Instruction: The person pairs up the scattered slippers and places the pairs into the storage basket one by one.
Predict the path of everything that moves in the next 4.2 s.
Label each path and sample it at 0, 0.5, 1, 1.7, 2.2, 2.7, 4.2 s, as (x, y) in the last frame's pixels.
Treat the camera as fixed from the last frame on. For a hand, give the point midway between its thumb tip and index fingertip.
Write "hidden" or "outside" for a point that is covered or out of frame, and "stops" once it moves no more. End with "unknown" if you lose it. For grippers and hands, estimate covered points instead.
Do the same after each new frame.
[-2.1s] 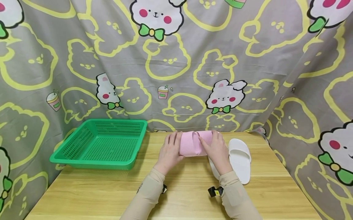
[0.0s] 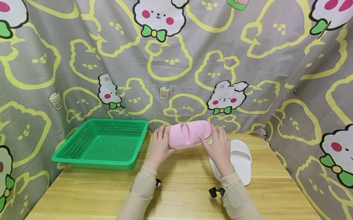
pair of pink slippers: (186, 135) (181, 131) (177, 129) (172, 126) (166, 125) (158, 124) (138, 128)
left hand: (172, 138) (167, 135) (163, 134) (157, 131) (151, 131) (143, 130) (121, 134)
right hand: (207, 132) (205, 131) (204, 131) (201, 132) (199, 134) (193, 136) (168, 153)

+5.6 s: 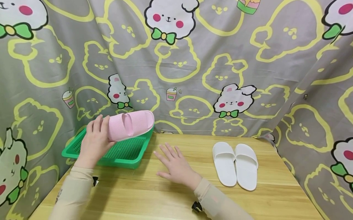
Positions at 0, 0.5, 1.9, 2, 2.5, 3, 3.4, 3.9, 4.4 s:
pair of pink slippers: (127, 125) (122, 125) (111, 126) (110, 126) (111, 127) (115, 129) (117, 129) (122, 129) (124, 131)
left hand: (110, 131) (104, 131) (93, 130) (93, 130) (94, 130) (99, 130) (102, 129) (107, 130) (110, 131)

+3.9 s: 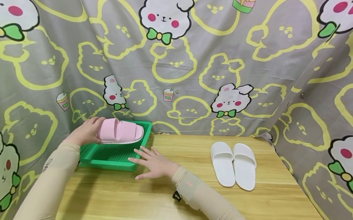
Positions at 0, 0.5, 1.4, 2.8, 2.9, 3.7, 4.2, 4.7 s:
pair of pink slippers: (118, 131) (121, 133) (122, 136) (121, 142) stops
left hand: (103, 132) (107, 133) (109, 134) (115, 135) (115, 135) (113, 132) (110, 132) (109, 131)

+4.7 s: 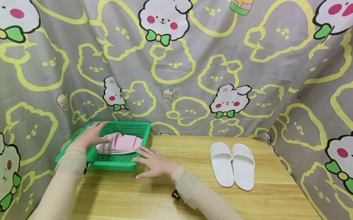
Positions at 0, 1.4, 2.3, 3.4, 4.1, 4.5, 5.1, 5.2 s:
left hand: (109, 132) (108, 135) (115, 137) (133, 134) (147, 135) (155, 136) (165, 141) (167, 141)
right hand: (133, 170) (135, 168) (145, 167) (167, 163) (182, 161) (189, 161) (199, 159) (200, 159)

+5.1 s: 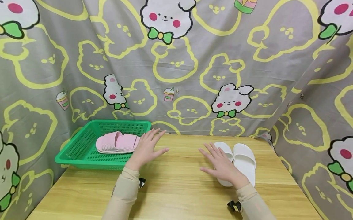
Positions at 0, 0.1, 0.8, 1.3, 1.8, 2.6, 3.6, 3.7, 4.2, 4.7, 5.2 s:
left hand: (167, 140) (168, 141) (175, 144) (181, 146) (189, 146) (200, 149) (207, 151) (208, 152) (211, 152) (214, 153) (218, 153)

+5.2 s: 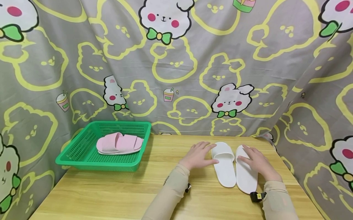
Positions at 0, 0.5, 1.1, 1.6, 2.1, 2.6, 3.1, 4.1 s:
left hand: (219, 154) (221, 153) (226, 152) (230, 153) stops

